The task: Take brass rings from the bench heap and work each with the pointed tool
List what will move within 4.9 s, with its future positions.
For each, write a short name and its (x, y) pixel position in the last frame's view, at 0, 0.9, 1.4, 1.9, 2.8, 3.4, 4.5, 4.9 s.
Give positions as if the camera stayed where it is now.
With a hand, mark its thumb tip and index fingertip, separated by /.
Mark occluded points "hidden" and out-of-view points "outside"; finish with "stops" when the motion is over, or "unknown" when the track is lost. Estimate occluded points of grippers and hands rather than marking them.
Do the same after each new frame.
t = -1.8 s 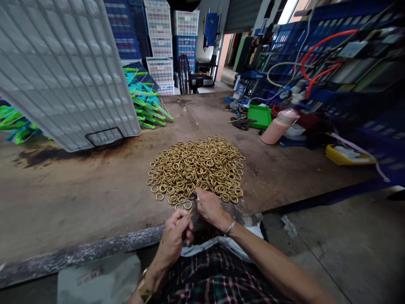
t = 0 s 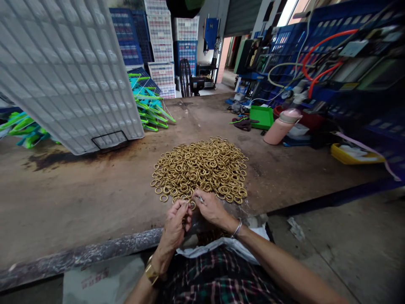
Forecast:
small pointed metal tool: (200, 198) (202, 200) (194, 206) (209, 195) (208, 205) (203, 209) hidden (226, 205)
bunch of brass rings: (184, 220) (178, 221) (170, 221) (182, 217) (192, 224) hidden hidden hidden
brass ring: hidden (190, 207) (190, 207) (201, 206) (202, 207) (205, 212) hidden hidden
left hand: (189, 202)/(189, 207) (181, 205)/(182, 212) (172, 207)/(174, 207) (192, 210)/(192, 203) (198, 208)/(197, 212) (203, 217)/(201, 225) (205, 235)/(204, 237) (209, 231)/(207, 233)
right hand: (194, 198)/(192, 202) (202, 203)/(199, 201) (192, 210)/(192, 204) (199, 200)/(199, 201) (202, 203)/(200, 209) (210, 208)/(205, 206) unknown

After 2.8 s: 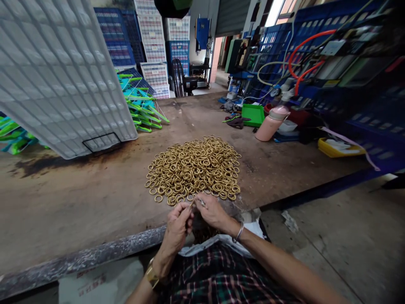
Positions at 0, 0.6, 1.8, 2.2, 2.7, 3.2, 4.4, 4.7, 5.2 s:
small pointed metal tool: (202, 203) (198, 207) hidden (219, 202) (213, 213) (210, 217) (177, 212) (185, 210) (199, 206)
brass ring: hidden hidden hidden (204, 211) (203, 218) (203, 216) (164, 235) (167, 232) hidden
left hand: (191, 206)/(191, 210) (196, 215)/(195, 223) (201, 232)/(200, 235) (203, 228)/(202, 230) (206, 220)/(204, 224) (205, 219)/(204, 227) (164, 225)/(164, 229) (170, 217)/(170, 216) (188, 213)/(188, 219)
right hand: (196, 202)/(194, 207) (204, 206)/(200, 204) unknown

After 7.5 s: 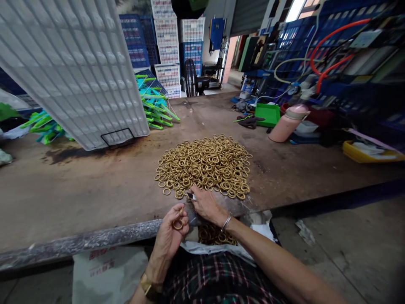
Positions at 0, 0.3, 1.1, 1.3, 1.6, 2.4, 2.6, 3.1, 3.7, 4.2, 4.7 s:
small pointed metal tool: (192, 196) (197, 204) (202, 201) (200, 206) (195, 213) (187, 198) (186, 198) (201, 194) (202, 195) (197, 202) (195, 204)
bunch of brass rings: (178, 223) (181, 222) (186, 226) (186, 226) (184, 227) (177, 229) (174, 227) (182, 219) (188, 217) hidden hidden
left hand: (181, 212)/(182, 205) (184, 207)/(184, 209) (190, 208)/(189, 214) (190, 208)/(189, 213) (190, 208)/(189, 214) (180, 212)/(181, 216) (177, 212)/(178, 210) (185, 201)/(185, 201) (193, 199)/(192, 206) (193, 200)/(192, 206) (191, 200)/(189, 209)
right hand: (194, 198)/(190, 194) (193, 206)/(190, 204) (195, 201)/(194, 206) (197, 207)/(195, 209) (200, 214)/(193, 212) (190, 200)/(187, 195) (192, 198)/(188, 195) (191, 197)/(193, 202) (193, 194)/(195, 201) (201, 206)/(195, 204) (200, 205)/(194, 202)

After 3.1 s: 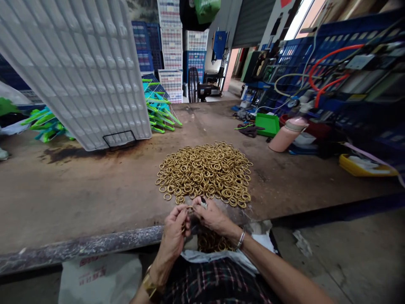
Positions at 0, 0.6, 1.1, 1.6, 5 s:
small pointed metal tool: (203, 202) (204, 203) (198, 210) (196, 211) hidden
left hand: (187, 209)/(187, 207) (195, 206)/(194, 213) (195, 207)/(193, 214) (193, 207)/(191, 216) (187, 232)/(188, 241)
right hand: (193, 204)/(194, 209) (195, 201)/(197, 208) (202, 214)/(196, 211) (201, 212)/(195, 209) (180, 230)/(187, 236)

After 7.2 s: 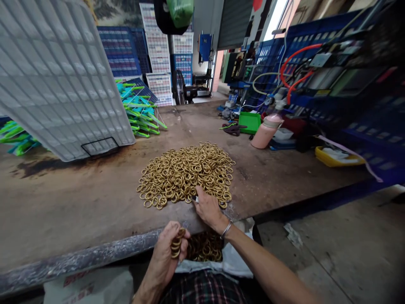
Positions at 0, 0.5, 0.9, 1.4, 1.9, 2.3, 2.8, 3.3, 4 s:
small pointed metal tool: (196, 198) (196, 195) (202, 196) (204, 197) (199, 201) (200, 201) (201, 200) (193, 210) (201, 204)
bunch of brass rings: (177, 245) (176, 235) (178, 215) (180, 219) (182, 222) (183, 226) (182, 224) (183, 225) (172, 236)
brass ring: hidden hidden (194, 200) (193, 205) (190, 204) (190, 207) (190, 206) (189, 206) (179, 216)
left hand: (180, 224)/(182, 230) (179, 216)/(180, 225) (190, 207)/(190, 208) (193, 206)/(196, 207) (191, 206)/(191, 211) (190, 208)/(190, 212) (188, 206)/(188, 213) (188, 207)/(187, 214) (177, 218)/(176, 226)
right hand: (197, 202)/(195, 191) (198, 198)/(195, 195) (197, 197)/(194, 197) (194, 199)/(194, 202) (190, 201)/(192, 207) (190, 200)/(193, 209) (193, 200)/(191, 208) (197, 213)/(191, 211) (201, 205)/(198, 204)

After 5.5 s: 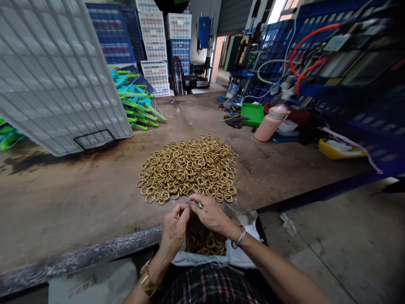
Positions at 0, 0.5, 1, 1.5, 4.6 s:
small pointed metal tool: (199, 204) (200, 203) (201, 204) (193, 213) (243, 232)
left hand: (190, 208)/(191, 215) (189, 208)/(189, 214) (189, 208)/(189, 216) (189, 209)/(189, 217) (216, 245)/(217, 233)
right hand: (191, 202)/(188, 204) (190, 203)/(191, 209) (194, 203)/(192, 210) (196, 216)/(191, 213) (232, 231)/(234, 236)

